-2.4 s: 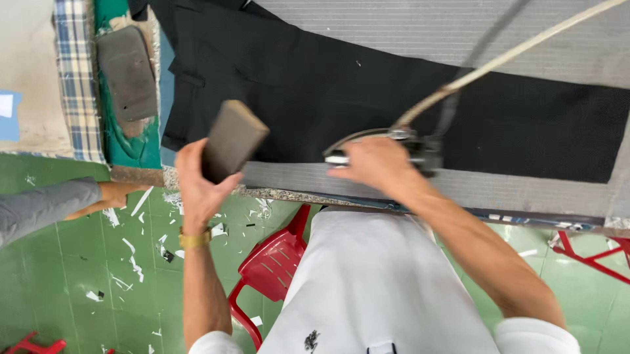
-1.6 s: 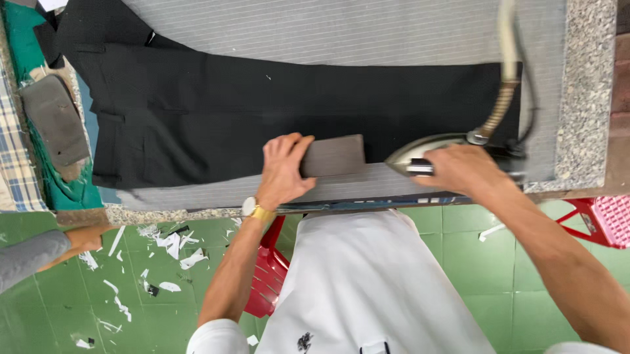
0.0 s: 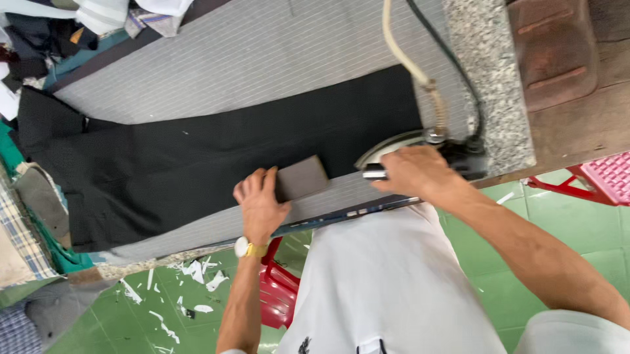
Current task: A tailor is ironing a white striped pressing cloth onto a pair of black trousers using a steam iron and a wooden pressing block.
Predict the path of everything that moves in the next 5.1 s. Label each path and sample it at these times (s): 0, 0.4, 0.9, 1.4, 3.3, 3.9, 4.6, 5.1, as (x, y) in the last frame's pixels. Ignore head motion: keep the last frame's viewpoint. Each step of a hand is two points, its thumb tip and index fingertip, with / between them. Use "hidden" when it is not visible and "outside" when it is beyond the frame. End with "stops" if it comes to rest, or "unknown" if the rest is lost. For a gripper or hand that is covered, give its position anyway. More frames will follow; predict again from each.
steam iron with black handle: (421, 159) (554, 131) (551, 49) hidden hidden hidden hidden (411, 173)
wooden pressing block: (293, 181) (377, 163) (295, 23) outside stops
black trousers: (202, 162) (202, 162) (202, 162) (202, 162) (188, 126) (203, 170) (184, 171) (184, 171)
left hand: (286, 208)/(274, 171) (364, 185)/(359, 147) (315, 78)/(290, 48) (332, 135)/(308, 117) (79, 210)/(70, 199) (145, 252)/(148, 246) (171, 144)/(148, 124) (201, 146)/(179, 119)
right hand: (375, 185)/(390, 175) (506, 120)/(533, 123) (530, 9)/(560, 22) (463, 70)/(465, 58) unknown

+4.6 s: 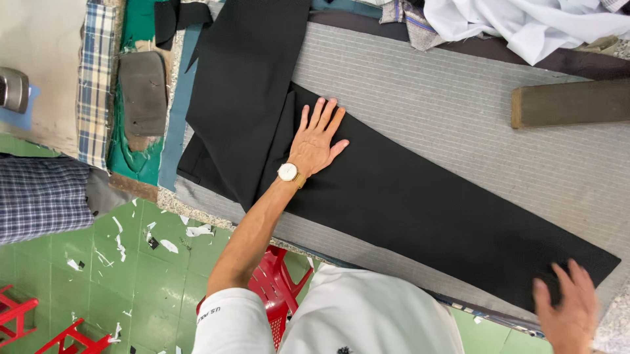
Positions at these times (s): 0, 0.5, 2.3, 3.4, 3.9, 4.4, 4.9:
steam iron with black handle: hidden (616, 346) hidden hidden (590, 195) (611, 200) (616, 191)
wooden pressing block: (573, 103) (573, 103) (573, 103) (573, 103) (584, 106) (450, 153) (369, 128)
left hand: (348, 139)/(343, 108) (377, 160)/(376, 124) (370, 213)/(359, 192) (309, 177)/(302, 168) (547, 147)/(550, 94) (423, 159)/(447, 131) (340, 134)/(365, 113)
right hand: (538, 282)/(553, 265) (468, 219)/(490, 197) unknown

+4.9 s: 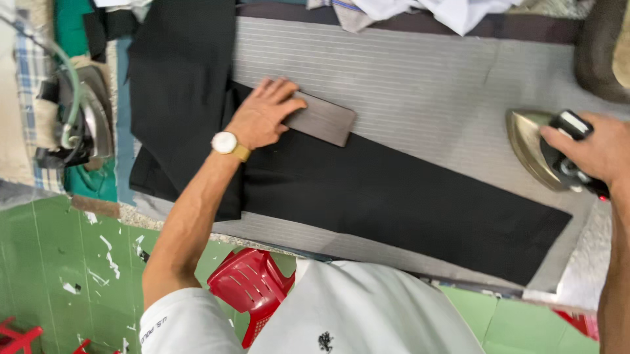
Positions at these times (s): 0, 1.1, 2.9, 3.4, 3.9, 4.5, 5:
steam iron with black handle: (558, 152) outside hidden hidden hidden outside outside
wooden pressing block: (313, 117) (302, 111) (549, 116) stops
black trousers: (305, 177) (305, 177) (317, 150) (299, 153) (291, 155) (317, 176) (318, 174)
left hand: (284, 127)/(302, 103) (277, 124)/(298, 103) (145, 179)/(149, 184) (156, 184)/(157, 189) (163, 181)/(162, 191) (148, 172)/(141, 174) (136, 175)/(132, 184)
right hand: (545, 130)/(565, 133) (548, 138)/(567, 142) (531, 121)/(526, 121) (255, 46)/(264, 46) outside (509, 261)/(512, 268) (516, 264)/(515, 267)

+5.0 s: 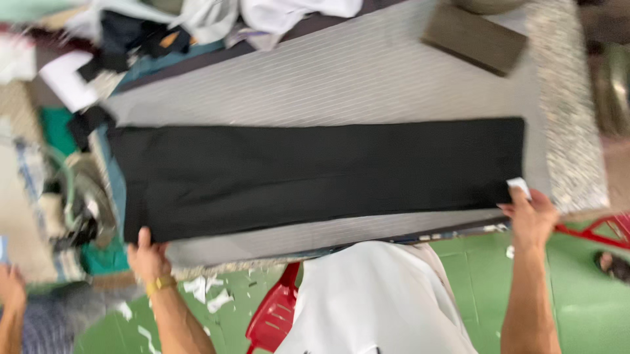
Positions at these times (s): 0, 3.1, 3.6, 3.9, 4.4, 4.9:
black trousers: (305, 175) (296, 160) (295, 185) (309, 208) (330, 148) (332, 148)
left hand: (145, 224)/(144, 234) (55, 213)/(39, 209) (23, 233)/(26, 227) (29, 190)/(39, 209) (141, 174)/(131, 176) (290, 97)/(281, 104)

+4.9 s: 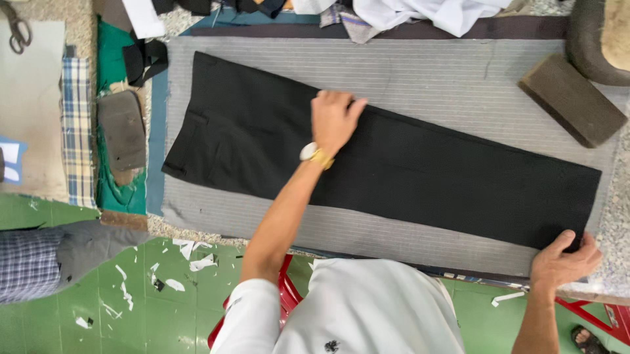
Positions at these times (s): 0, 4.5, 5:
left hand: (364, 102)/(350, 105) (186, 186)/(167, 186) (205, 235)/(198, 229)

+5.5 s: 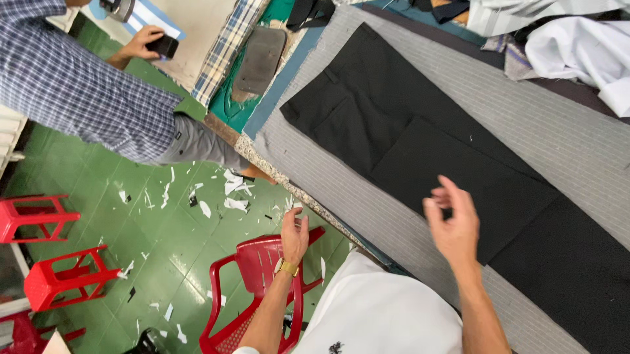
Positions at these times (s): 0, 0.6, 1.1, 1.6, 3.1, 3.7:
black trousers: (453, 177) (453, 177) (429, 146) (411, 136) (439, 161) (438, 157)
left hand: (305, 217)/(302, 210) (296, 151)/(291, 141) (294, 108)/(290, 101) (298, 107)/(292, 100) (309, 104)/(301, 108) (309, 98)/(301, 102)
right hand: (430, 202)/(440, 179) (538, 259)/(546, 255) (451, 164)/(480, 166) (374, 131)/(379, 126) (427, 120)/(452, 103) (421, 118)/(456, 100)

